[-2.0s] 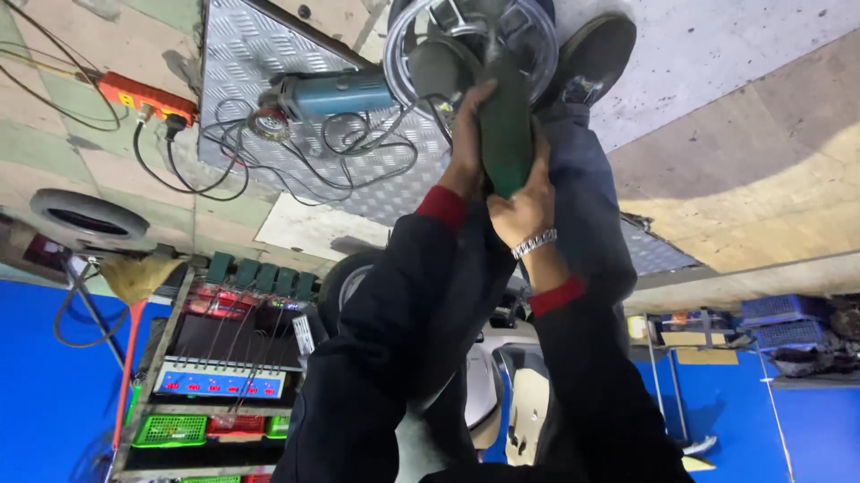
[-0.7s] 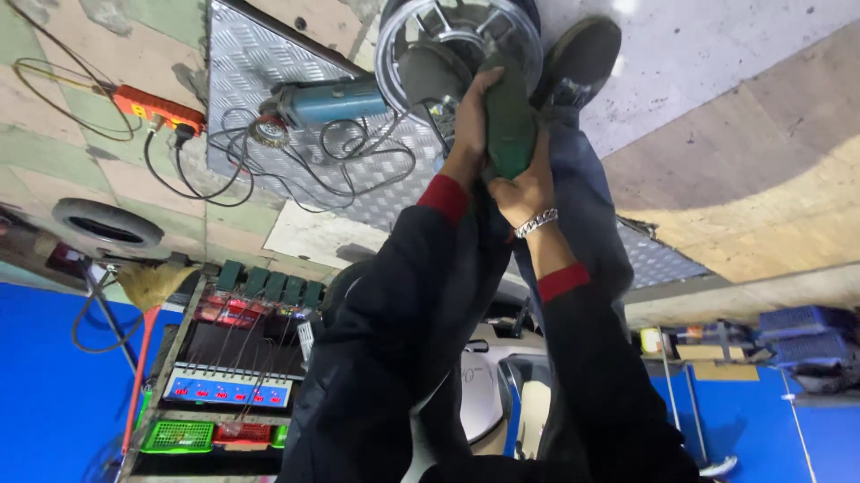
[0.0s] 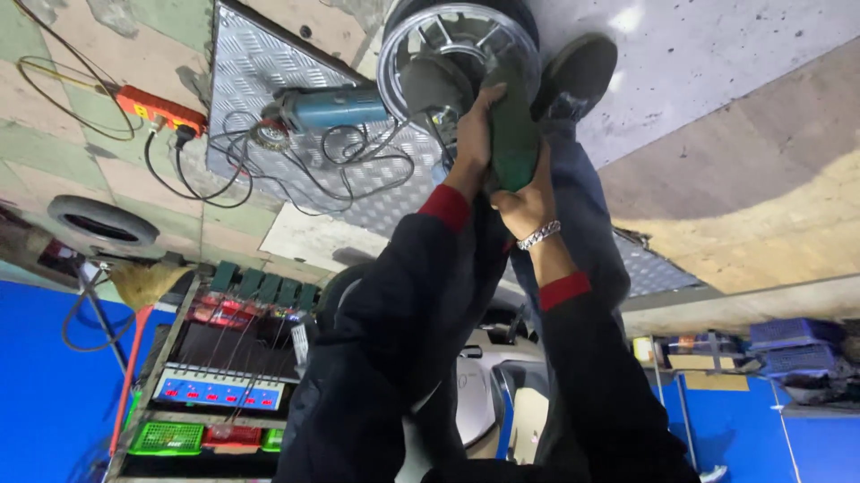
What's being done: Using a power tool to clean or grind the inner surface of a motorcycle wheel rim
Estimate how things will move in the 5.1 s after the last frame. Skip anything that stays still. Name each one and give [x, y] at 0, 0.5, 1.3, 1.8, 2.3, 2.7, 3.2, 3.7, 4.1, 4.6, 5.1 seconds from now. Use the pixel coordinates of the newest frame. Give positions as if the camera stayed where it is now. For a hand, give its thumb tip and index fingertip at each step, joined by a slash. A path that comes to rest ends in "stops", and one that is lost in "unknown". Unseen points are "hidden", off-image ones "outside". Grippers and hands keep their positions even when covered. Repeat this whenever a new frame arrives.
green electric drill: [512, 130] [487, 128] [528, 184] [527, 180] [559, 203] [559, 209] [516, 189] [516, 135] [514, 139] [517, 138] [517, 124]
left hand: [498, 91]/[509, 89] [468, 89]/[478, 79] [529, 143]/[525, 149] [524, 133]/[526, 142] [557, 164]/[561, 168] [549, 167]/[555, 163] [508, 151]/[528, 157] [515, 88]/[521, 98] [509, 94]/[519, 92] [509, 110]/[520, 87] [500, 97]/[509, 71]
right hand: [498, 197]/[530, 129] [483, 188]/[515, 117] [506, 239]/[550, 186] [517, 234]/[557, 178] [540, 261]/[576, 205] [548, 267]/[585, 206] [519, 253]/[551, 188] [502, 196]/[546, 138] [493, 188]/[543, 140] [507, 196]/[548, 134] [500, 186]/[526, 122]

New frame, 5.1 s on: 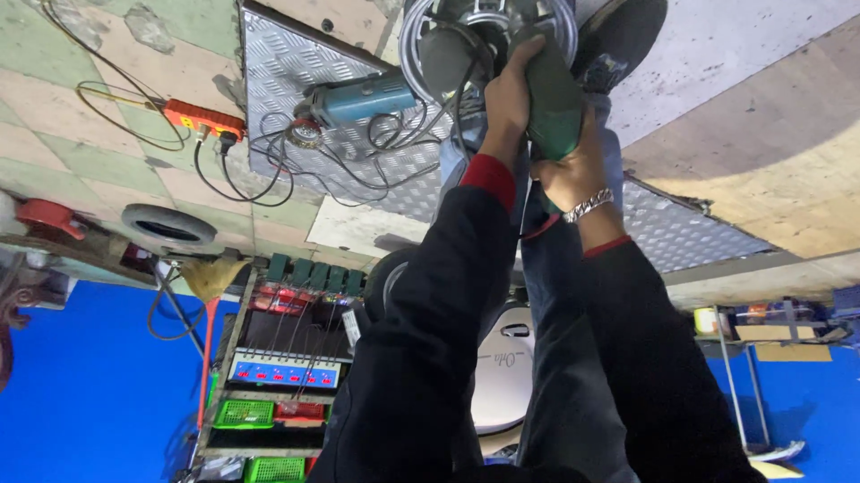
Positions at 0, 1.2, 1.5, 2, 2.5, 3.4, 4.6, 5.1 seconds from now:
green electric drill: [551, 98] [546, 111] [503, 90] [505, 91] [528, 90] [552, 198] [464, 151] [464, 151]
left hand: [531, 69]/[540, 38] [523, 86]/[533, 56] [460, 71]/[489, 38] [483, 43]/[501, 39] [501, 41]/[514, 47] [489, 215]/[491, 214] [498, 183]/[490, 184] [512, 149]/[498, 135]
right hand: [535, 168]/[560, 96] [530, 187]/[564, 114] [499, 161]/[532, 82] [499, 162]/[532, 81] [521, 162]/[558, 90] [539, 280]/[539, 249] [549, 77]/[541, 69] [560, 83]/[558, 74]

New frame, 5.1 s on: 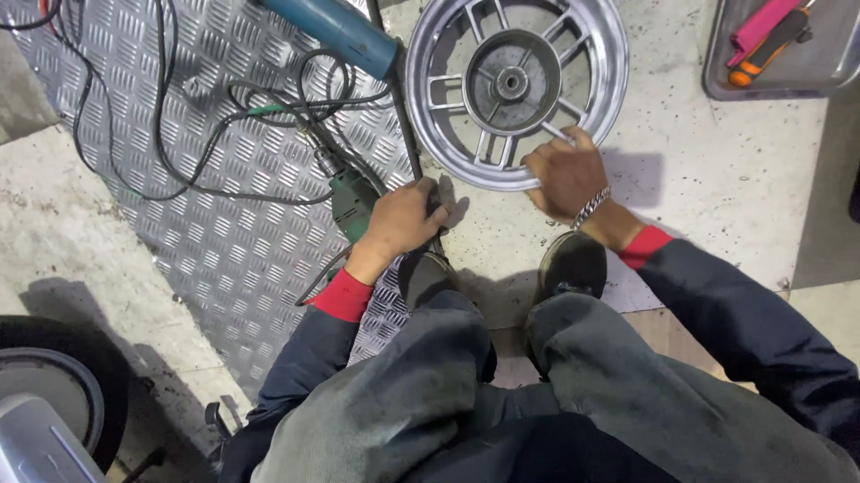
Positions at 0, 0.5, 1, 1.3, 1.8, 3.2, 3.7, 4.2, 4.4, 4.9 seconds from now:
silver spoked wheel rim: [513, 83] [563, 92] [564, 95] [550, 102] [553, 98] [555, 122] [527, 130] [519, 136] [523, 133] [547, 141]
left hand: [445, 211]/[431, 193] [454, 194]/[442, 184] [473, 165]/[460, 148] [477, 174]/[462, 162] [475, 177]/[461, 166] [486, 178]/[462, 182] [502, 202]/[487, 197] [517, 230]/[521, 182] [532, 248]/[541, 193] [591, 307]/[596, 222]
right hand: [525, 185]/[535, 170] [651, 106]/[639, 125] [669, 101]/[635, 130] [652, 100]/[616, 147] [652, 96]/[614, 143] [659, 138]/[633, 167] [614, 158]/[594, 159] [607, 158]/[617, 168] [615, 152]/[621, 167] [653, 149]/[641, 168]

